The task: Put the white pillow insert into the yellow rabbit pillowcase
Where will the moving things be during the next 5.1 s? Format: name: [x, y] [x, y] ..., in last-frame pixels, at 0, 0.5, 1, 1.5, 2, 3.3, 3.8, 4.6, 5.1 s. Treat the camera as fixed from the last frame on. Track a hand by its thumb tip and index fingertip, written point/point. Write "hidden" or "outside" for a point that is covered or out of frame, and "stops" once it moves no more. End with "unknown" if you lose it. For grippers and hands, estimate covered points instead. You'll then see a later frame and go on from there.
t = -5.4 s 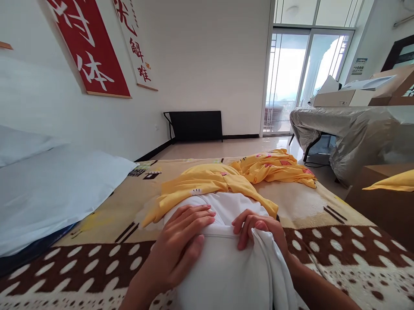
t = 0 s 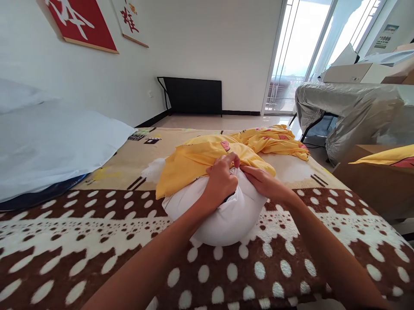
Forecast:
white pillow insert: [220, 209] [217, 200] [210, 185] [203, 189] [207, 179] [226, 194] [225, 194] [223, 191] [225, 181]
yellow rabbit pillowcase: [204, 157] [201, 155] [227, 143] [207, 146] [230, 142] [213, 146] [215, 147] [216, 146] [210, 141]
left hand: [228, 179]/[236, 168] [224, 169]/[229, 159] [227, 151]/[221, 151] [232, 152]/[232, 153] [219, 135]/[218, 137] [218, 167]/[217, 161] [204, 155]/[204, 154] [204, 150]/[202, 149] [205, 150]/[208, 146]
right hand: [243, 174]/[233, 170] [199, 206]/[229, 173] [208, 179]/[226, 157] [202, 191]/[216, 170] [223, 164]/[234, 157] [219, 201]/[216, 181] [222, 196]/[212, 170] [221, 187]/[214, 167] [218, 163]/[215, 160]

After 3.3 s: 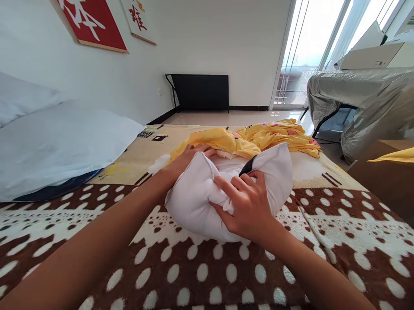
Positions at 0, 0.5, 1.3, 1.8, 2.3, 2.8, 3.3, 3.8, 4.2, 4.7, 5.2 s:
white pillow insert: [223, 194] [222, 194] [221, 190] [225, 179] [234, 167] [250, 161] [231, 179] [229, 184] [236, 179] [239, 182] [223, 185]
yellow rabbit pillowcase: [213, 142] [216, 143] [217, 142] [209, 137] [210, 132] [219, 125] [221, 136] [201, 142] [204, 141] [202, 143] [194, 147]
left hand: [218, 164]/[218, 158] [205, 151]/[205, 151] [204, 146]/[203, 145] [204, 147]/[208, 142] [193, 149]/[189, 143] [195, 131]/[197, 126] [225, 150]/[222, 149] [224, 141]/[226, 140] [226, 150]/[228, 149] [219, 154]/[221, 150] [222, 157]/[219, 155]
right hand: [216, 201]/[214, 179] [220, 196]/[210, 168] [219, 186]/[213, 165] [218, 160]/[216, 156] [240, 143]/[235, 136] [270, 137]/[263, 130] [238, 158]/[231, 149] [221, 162]/[220, 164] [231, 153]/[231, 156] [261, 171]/[266, 153] [224, 183]/[244, 151]

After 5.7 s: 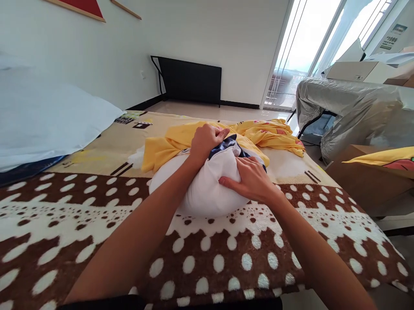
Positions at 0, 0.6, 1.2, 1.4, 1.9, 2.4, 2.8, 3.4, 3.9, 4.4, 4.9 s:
white pillow insert: [210, 183] [209, 189] [207, 188] [205, 187] [213, 186] [211, 184] [231, 160] [234, 145] [242, 153] [238, 155] [240, 157]
yellow rabbit pillowcase: [188, 140] [196, 140] [197, 136] [205, 133] [213, 136] [210, 136] [216, 121] [219, 115] [241, 112] [222, 112] [228, 112]
left hand: [228, 130]/[215, 142] [229, 143]/[222, 148] [233, 145]/[227, 148] [227, 148]/[223, 153] [236, 163]/[232, 157] [239, 157]/[243, 156] [285, 151]/[287, 155] [294, 151]/[290, 151] [232, 117]/[226, 120] [235, 119]/[233, 115] [233, 124]/[233, 130]
right hand: [218, 179]/[227, 169] [214, 189]/[224, 179] [214, 178]/[219, 166] [222, 166]/[226, 155] [242, 156]/[237, 155] [260, 180]/[254, 179] [199, 197]/[186, 182] [240, 160]/[251, 133] [238, 160]/[257, 130] [234, 163]/[252, 134] [233, 165]/[252, 135]

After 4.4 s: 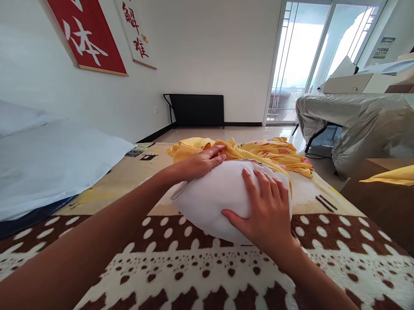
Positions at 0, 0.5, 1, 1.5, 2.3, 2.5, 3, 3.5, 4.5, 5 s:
white pillow insert: [230, 198] [232, 200] [247, 195] [268, 185] [272, 183] [275, 180] [277, 174] [277, 174] [282, 186] [279, 176]
yellow rabbit pillowcase: [213, 149] [219, 149] [215, 143] [230, 135] [233, 137] [238, 135] [241, 130] [236, 133] [227, 144] [235, 142]
left hand: [226, 156]/[227, 148] [224, 161]/[227, 165] [248, 155]/[241, 157] [277, 148]/[278, 148] [294, 160]/[294, 158] [299, 158]/[298, 158] [258, 140]/[253, 146] [262, 144]/[264, 146] [278, 163]/[279, 163] [269, 158]/[270, 155]
right hand: [226, 208]/[244, 172] [225, 210]/[244, 172] [244, 194]/[265, 163] [264, 185]/[265, 170] [278, 167]/[276, 161] [286, 164]/[282, 159] [285, 163]/[288, 148] [273, 170]/[274, 151] [283, 164]/[280, 161] [267, 188]/[273, 164]

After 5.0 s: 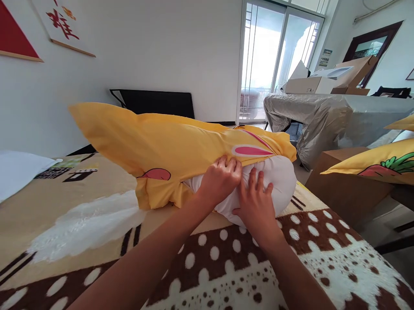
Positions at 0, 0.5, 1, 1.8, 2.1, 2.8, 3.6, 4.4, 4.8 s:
white pillow insert: [249, 188] [246, 195] [248, 197] [235, 208] [235, 205] [230, 180] [68, 242] [96, 219] [73, 257]
yellow rabbit pillowcase: [191, 153] [180, 156] [170, 162] [174, 159] [177, 159] [183, 145] hidden [248, 181] [238, 184]
left hand: [234, 168]/[237, 164] [229, 174]/[231, 175] [230, 176]/[230, 178] [257, 180]/[259, 179] [250, 170]/[251, 168] [166, 171]/[163, 175] outside unknown
right hand: [238, 202]/[242, 173] [266, 174]/[265, 166] [267, 174]/[279, 162] [256, 181]/[253, 179] [267, 198]/[274, 192] [267, 175]/[265, 174] [220, 203]/[226, 172] [206, 259]/[207, 254] [231, 206]/[226, 201]

